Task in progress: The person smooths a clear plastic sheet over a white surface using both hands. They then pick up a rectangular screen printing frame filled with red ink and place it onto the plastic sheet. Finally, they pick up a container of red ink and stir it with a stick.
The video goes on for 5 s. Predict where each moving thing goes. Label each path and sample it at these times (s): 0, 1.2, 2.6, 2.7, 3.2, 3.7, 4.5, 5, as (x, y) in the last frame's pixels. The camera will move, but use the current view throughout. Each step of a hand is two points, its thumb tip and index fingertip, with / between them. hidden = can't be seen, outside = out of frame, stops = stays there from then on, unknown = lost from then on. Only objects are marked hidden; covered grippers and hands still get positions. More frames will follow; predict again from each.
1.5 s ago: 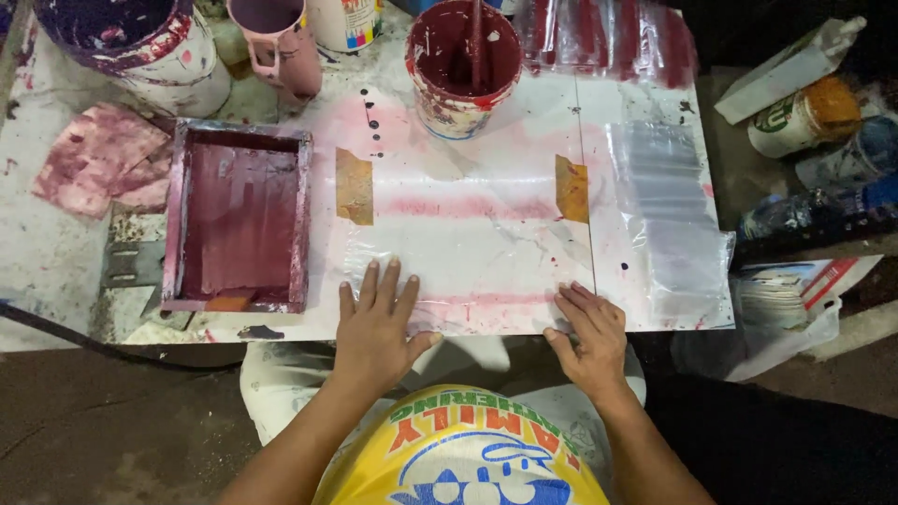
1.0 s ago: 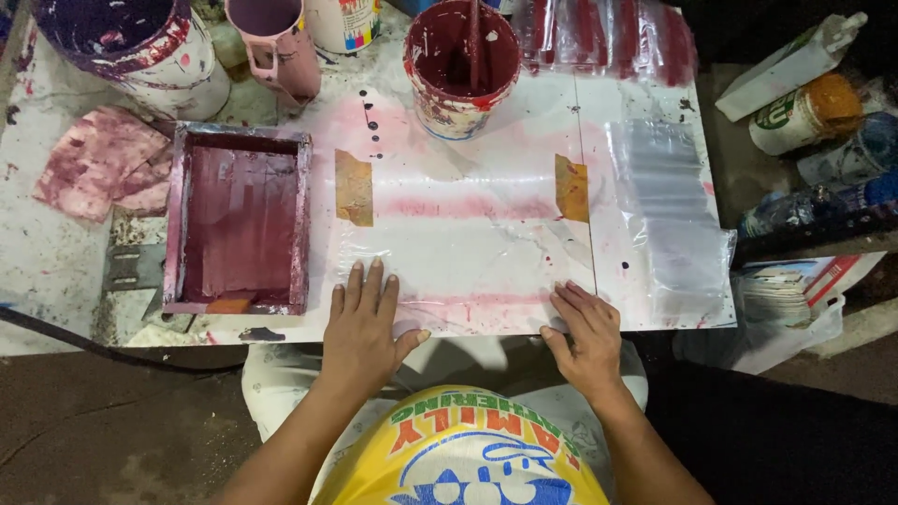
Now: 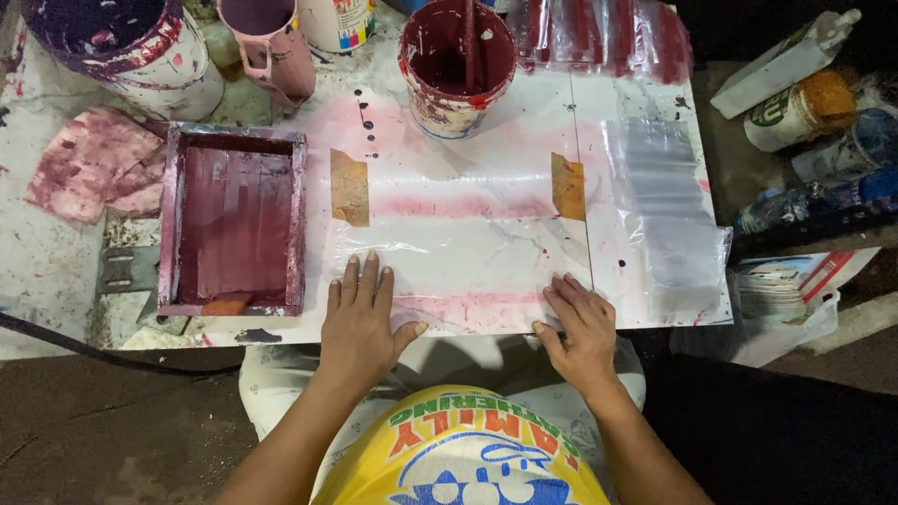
left hand: (427, 323)/(388, 274) (427, 343)/(383, 279) (414, 336)/(384, 281) (408, 337)/(368, 281) (412, 355)/(385, 301) (420, 347)/(383, 292) (334, 295)/(301, 265) (164, 255)/(156, 248)
right hand: (530, 320)/(542, 290) (539, 319)/(545, 291) (544, 318)/(548, 293) (544, 318)/(548, 293) (540, 314)/(546, 293) (540, 316)/(548, 295) (555, 324)/(566, 294) (351, 300)/(346, 263)

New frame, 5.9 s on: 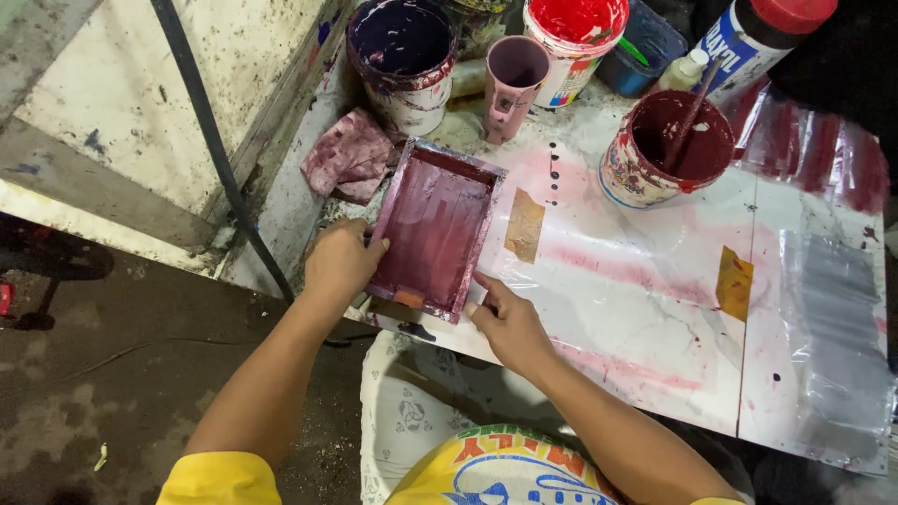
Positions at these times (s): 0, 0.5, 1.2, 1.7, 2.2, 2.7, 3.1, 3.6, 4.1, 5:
screen printing frame with dark red ink: (435, 230) (430, 229) (583, 307) (662, 326) (685, 335) (690, 334) (661, 337) (626, 332) (626, 329) (687, 339)
small orange squeegee: (410, 297) (413, 298) (565, 389) (659, 405) (695, 416) (698, 414) (668, 418) (627, 414) (631, 408) (690, 422)
left hand: (380, 243)/(368, 238) (375, 246)/(364, 246) (528, 314)/(515, 307) (611, 336)/(597, 333) (642, 353)/(622, 345) (646, 353)/(625, 343) (617, 355)/(598, 345) (585, 348)/(567, 339) (583, 344)/(568, 335) (638, 354)/(623, 347)
right hand: (475, 309)/(476, 276) (474, 305)/(475, 273) (639, 405)/(641, 370) (721, 422)/(723, 392) (754, 417)/(753, 387) (756, 417)/(756, 389) (724, 422)/(727, 394) (729, 402)/(717, 386) (721, 364)/(701, 343) (765, 423)/(753, 406)

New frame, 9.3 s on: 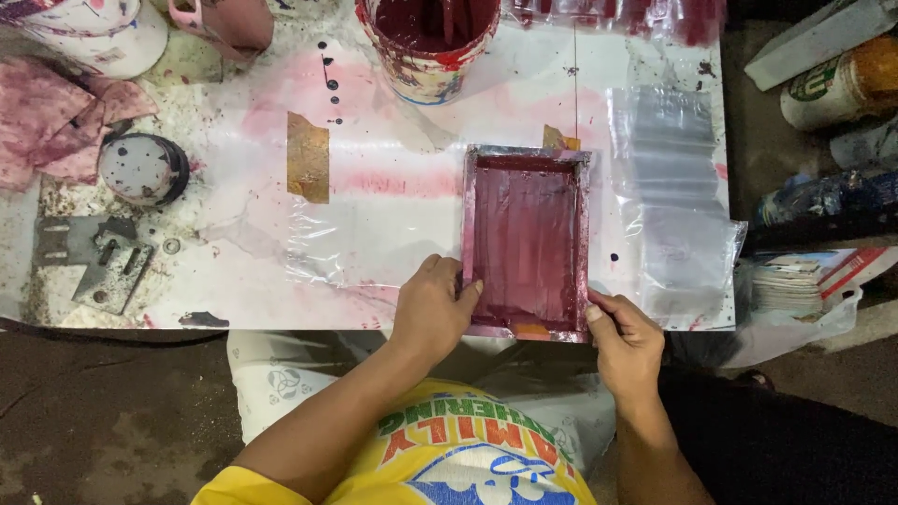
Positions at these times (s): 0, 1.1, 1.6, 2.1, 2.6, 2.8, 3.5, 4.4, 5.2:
left hand: (475, 282)/(460, 274) (475, 282)/(458, 272) (473, 282)/(457, 273) (476, 282)/(463, 280) (475, 283)/(463, 278) (475, 284)/(463, 278) (478, 286)/(462, 241) (444, 251)/(449, 250) (451, 254)/(463, 243)

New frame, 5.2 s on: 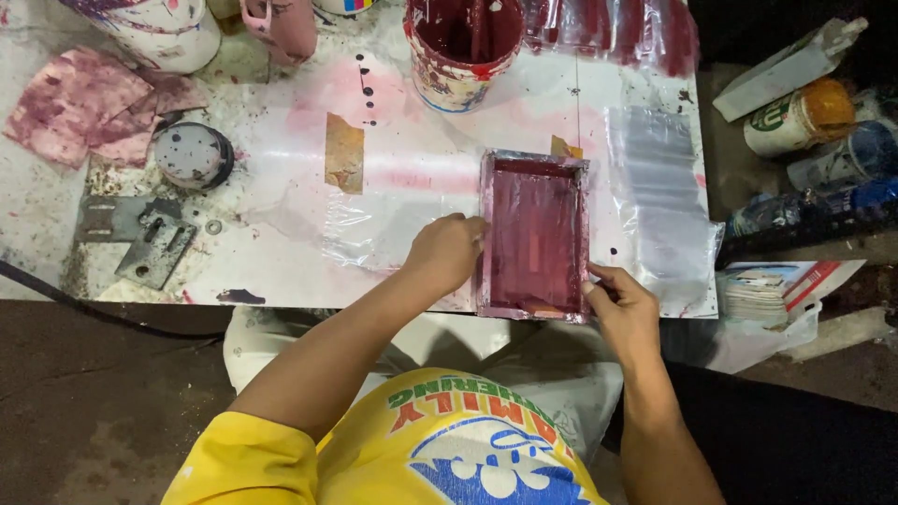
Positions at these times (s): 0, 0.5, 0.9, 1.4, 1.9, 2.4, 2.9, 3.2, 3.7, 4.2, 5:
left hand: (473, 243)/(482, 235) (483, 251)/(484, 232) (491, 260)/(478, 244) (491, 259)/(482, 218) (467, 230)/(480, 218) (491, 260)/(482, 223) (496, 262)/(485, 226) (496, 262)/(485, 225) (497, 262)/(485, 224) (495, 242)/(482, 207) (487, 309)/(487, 267)
right hand: (587, 288)/(587, 268) (586, 288)/(589, 269) (585, 287)/(586, 272) (582, 290)/(594, 260) (602, 284)/(588, 263) (591, 284)/(588, 261) (585, 281)/(588, 256) (585, 279)/(588, 255) (584, 279)/(589, 253) (595, 274)/(598, 253) (546, 325)/(547, 292)

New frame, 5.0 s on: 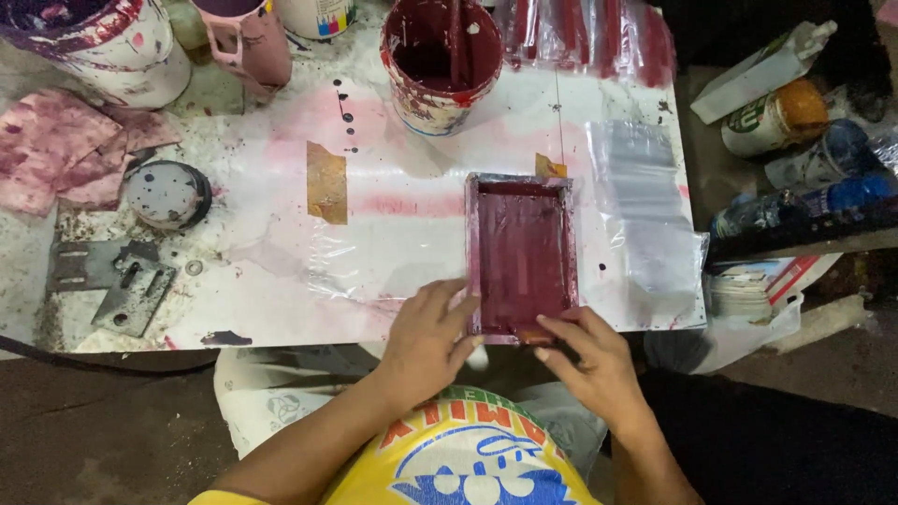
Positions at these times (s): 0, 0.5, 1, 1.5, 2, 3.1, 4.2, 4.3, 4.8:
small orange squeegee: (533, 335) (535, 335) (529, 330) (526, 323) (528, 308) (540, 295) (534, 334) stops
left hand: (480, 337)/(479, 294) (501, 330)/(490, 273) (506, 347)/(486, 273) (502, 343)/(484, 270) (498, 344)/(485, 271) (496, 343)/(486, 271) (514, 334)/(484, 263) (505, 321)/(484, 261) (405, 171)/(371, 129)
right hand: (540, 350)/(540, 317) (537, 345)/(530, 328) (535, 330)/(538, 335) (530, 321)/(538, 329) (527, 294)/(542, 308) (548, 287)/(549, 291) (531, 343)/(534, 315) (535, 338)/(539, 310) (513, 187)/(516, 156)

